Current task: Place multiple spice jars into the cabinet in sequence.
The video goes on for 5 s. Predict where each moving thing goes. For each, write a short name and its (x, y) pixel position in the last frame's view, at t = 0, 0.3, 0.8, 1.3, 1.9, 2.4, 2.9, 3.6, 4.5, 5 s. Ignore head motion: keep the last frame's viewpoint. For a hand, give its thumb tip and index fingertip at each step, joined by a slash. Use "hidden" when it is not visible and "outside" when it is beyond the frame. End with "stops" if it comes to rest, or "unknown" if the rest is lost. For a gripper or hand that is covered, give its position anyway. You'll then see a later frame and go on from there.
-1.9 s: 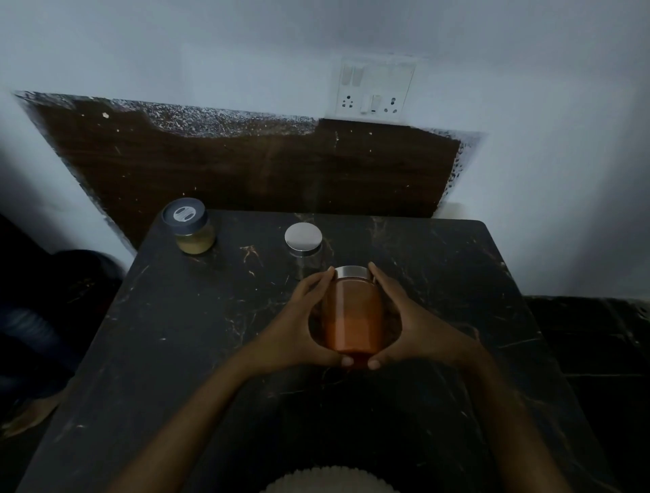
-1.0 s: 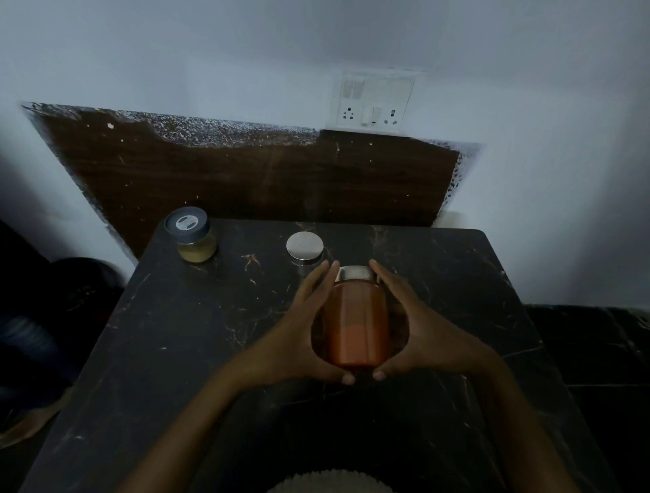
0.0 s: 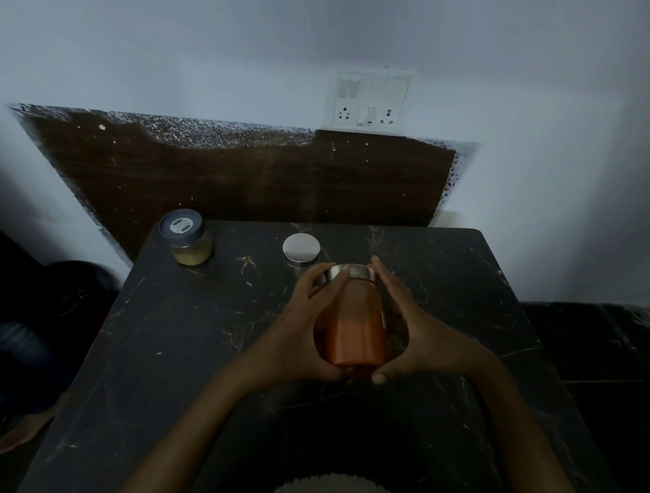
red chilli powder jar with steel lid: (353, 319) (354, 319) (355, 318) (359, 314) (375, 279) (505, 11) hidden outside outside hidden
left hand: (356, 374)/(353, 269) (357, 380)/(343, 257) (354, 383)/(340, 258) (357, 378)/(336, 254) (367, 345)/(347, 229) (456, 146)/outside unknown
right hand: (367, 374)/(374, 257) (364, 375)/(363, 261) (372, 377)/(372, 255) (378, 374)/(379, 250) (376, 346)/(401, 217) (454, 146)/outside unknown

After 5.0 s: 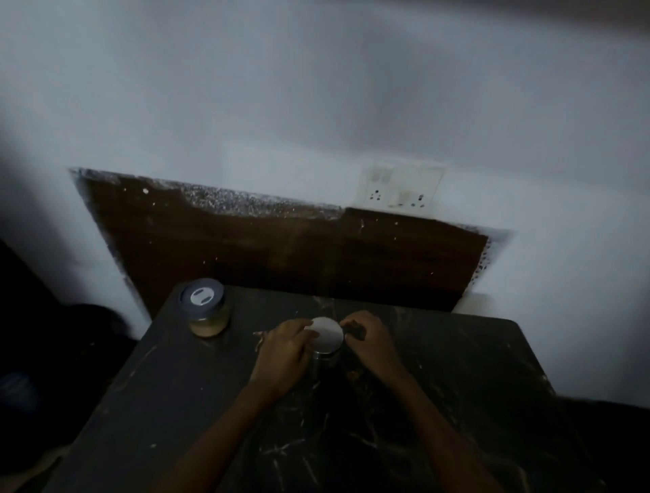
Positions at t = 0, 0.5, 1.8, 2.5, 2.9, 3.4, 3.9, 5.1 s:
black pepper jar with steel lid: (325, 351) (322, 350) (376, 479) (382, 485) (385, 484) (383, 487) (391, 489) outside
left hand: (310, 347)/(316, 332) (314, 367)/(317, 333) outside/(356, 406) outside/(370, 415) outside/(366, 406) outside/(363, 406) outside/(370, 391) unknown
right hand: (349, 335)/(342, 326) (314, 359)/(326, 324) outside/(395, 401) outside/(398, 406) outside/(406, 404) outside/(410, 403) outside/(412, 398) unknown

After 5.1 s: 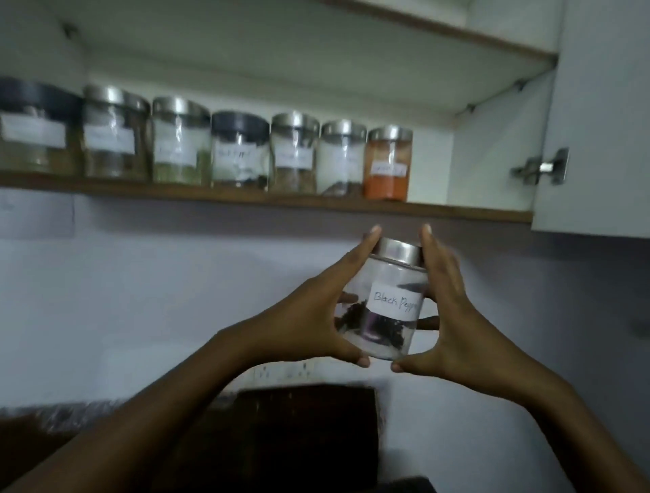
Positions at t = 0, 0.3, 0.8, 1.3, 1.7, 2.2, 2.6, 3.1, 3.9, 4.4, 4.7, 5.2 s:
black pepper jar with steel lid: (386, 300) (450, 190) (451, 169) (432, 169) stops
left hand: (378, 359)/(373, 223) (428, 245)/(424, 141) (353, 267)/(350, 192) (352, 270)/(348, 191) (352, 256)/(365, 199) (271, 343)/(284, 342) (139, 465)/(161, 458) outside outside outside outside outside
right hand: (386, 366)/(431, 229) (439, 254)/(492, 135) (452, 209)/(460, 129) (421, 198)/(444, 129) (431, 215)/(454, 176) (296, 350)/(285, 354) (156, 476)/(149, 480) outside outside outside outside outside

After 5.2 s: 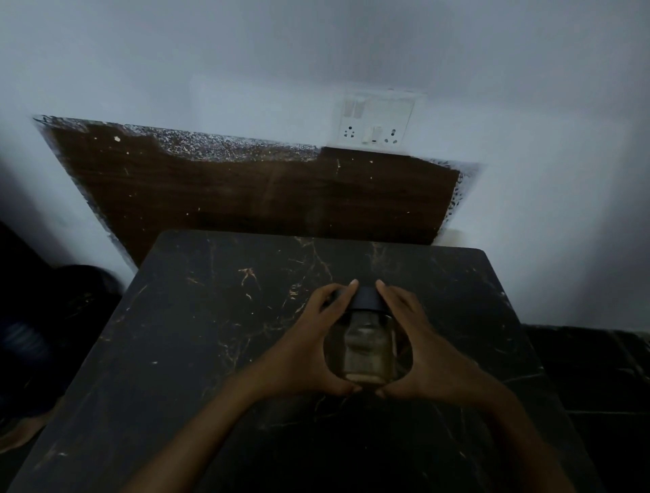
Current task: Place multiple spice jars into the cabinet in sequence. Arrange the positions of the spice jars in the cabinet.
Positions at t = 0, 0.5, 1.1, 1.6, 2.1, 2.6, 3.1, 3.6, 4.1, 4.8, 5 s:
coriander powder jar with grey lid: (367, 335) (378, 329) (381, 319) (430, 237) outside outside outside outside outside hidden hidden
left hand: (364, 388)/(355, 275) (368, 379)/(371, 276) (364, 363)/(360, 258) (407, 286)/(415, 164) outside outside outside outside outside outside outside
right hand: (372, 392)/(384, 278) (378, 388)/(393, 274) (386, 379)/(406, 255) (425, 303)/(466, 169) outside unknown

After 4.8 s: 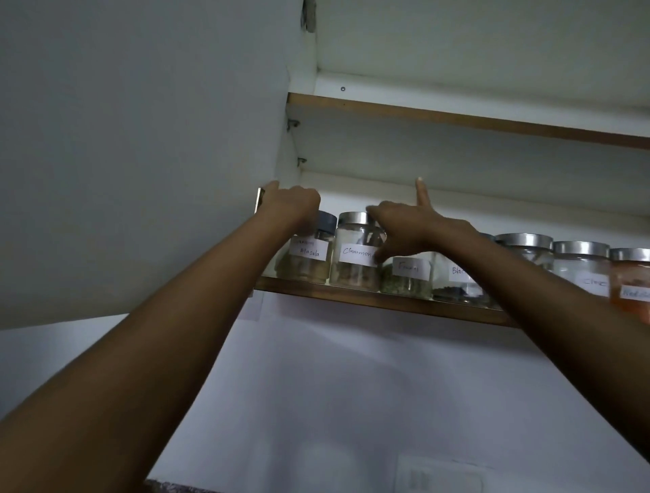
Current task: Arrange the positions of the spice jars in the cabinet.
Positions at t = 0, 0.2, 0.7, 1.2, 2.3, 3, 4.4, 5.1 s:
garam masala jar with grey lid: (308, 248) (307, 248) (310, 252) (315, 257) (315, 260) (297, 241) stops
cinnamon jar with steel lid: (357, 251) (357, 251) (354, 256) (350, 260) (337, 259) (347, 260) stops
fennel jar with steel lid: (408, 264) (408, 264) (408, 264) (408, 264) (408, 264) (408, 264) (392, 261) (378, 265)
black pepper jar with grey lid: (462, 274) (462, 274) (462, 274) (462, 274) (462, 274) (462, 274) (438, 269) (413, 270)
left hand: (306, 222)/(308, 213) (313, 216)/(308, 216) (316, 220)/(310, 225) (312, 241)/(316, 235) (309, 240)/(308, 229) (351, 215)/(361, 209) (390, 226)/(401, 225) (377, 236)/(382, 233)
right hand: (366, 252)/(370, 217) (370, 240)/(370, 224) (361, 225)/(371, 227) (353, 235)/(357, 229) (334, 237)/(344, 235) (380, 181)/(384, 186) (431, 242)/(451, 243) (405, 251)/(419, 252)

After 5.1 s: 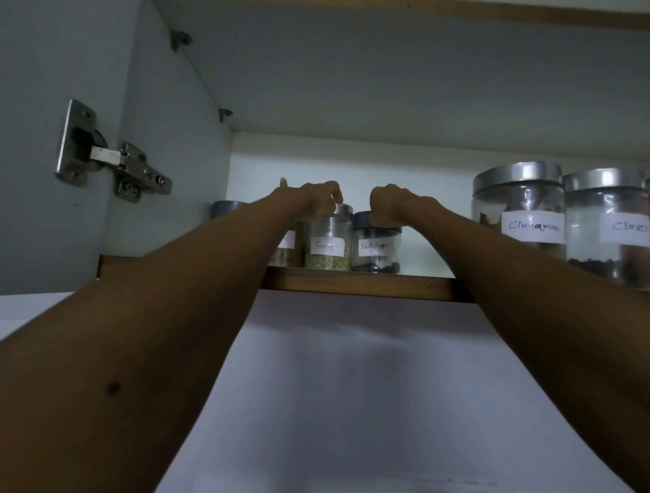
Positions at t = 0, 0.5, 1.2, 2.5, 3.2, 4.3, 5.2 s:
fennel jar with steel lid: (328, 239) (330, 240) (355, 241) stops
black pepper jar with grey lid: (376, 243) (376, 243) (389, 242) stops
cinnamon jar with steel lid: (519, 219) (519, 219) (519, 219) (533, 227) (451, 244) (489, 233) (489, 233)
cloves jar with steel lid: (607, 226) (607, 226) (607, 226) (573, 234) (497, 246) (487, 252) hidden
left hand: (326, 201)/(335, 199) (333, 232)/(339, 214) (414, 159)/(415, 166) (510, 163)/(503, 179) (440, 209)/(434, 220) (457, 215)/(469, 182) outside
right hand: (363, 218)/(381, 218) (369, 218)/(378, 211) (441, 145)/(443, 146) (603, 175)/(575, 183) (479, 213)/(510, 206) (480, 201)/(480, 183) outside

